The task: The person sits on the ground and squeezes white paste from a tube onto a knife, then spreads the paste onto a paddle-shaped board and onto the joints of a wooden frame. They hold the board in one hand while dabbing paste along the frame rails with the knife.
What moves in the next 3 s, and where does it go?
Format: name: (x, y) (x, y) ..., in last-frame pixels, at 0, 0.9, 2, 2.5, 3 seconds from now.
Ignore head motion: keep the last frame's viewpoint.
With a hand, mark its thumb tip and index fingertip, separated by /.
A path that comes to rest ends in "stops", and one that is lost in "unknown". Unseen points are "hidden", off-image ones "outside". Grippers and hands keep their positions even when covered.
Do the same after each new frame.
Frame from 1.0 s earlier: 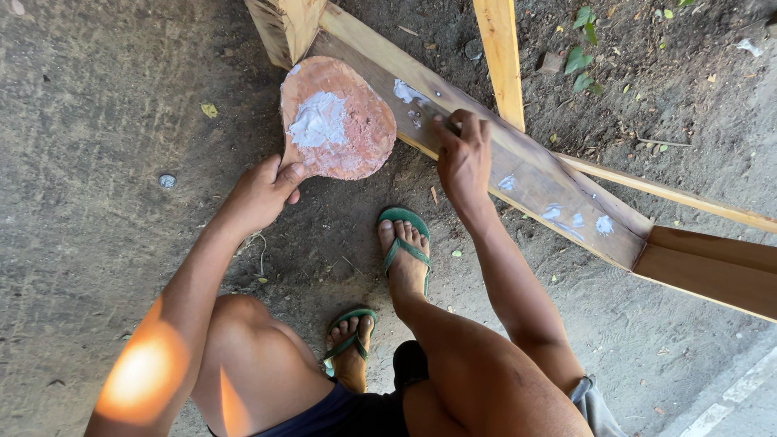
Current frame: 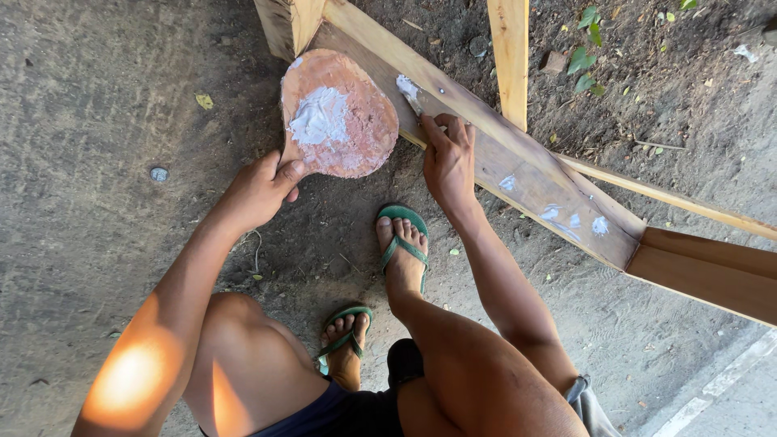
pinkish paddle-shaped board with white paste: (338, 115) (335, 118) (336, 117) (344, 116) (321, 98)
small knife with dark handle: (421, 113) (447, 113) (435, 125) (562, 151) outside
left hand: (302, 164)/(294, 176) (298, 165)/(293, 177) (309, 160)/(305, 168) (331, 153)/(328, 144) (302, 127)/(299, 130)
right hand: (437, 144)/(423, 119) (462, 131)/(453, 107) (452, 145)/(448, 134) (561, 169)/(557, 152) outside

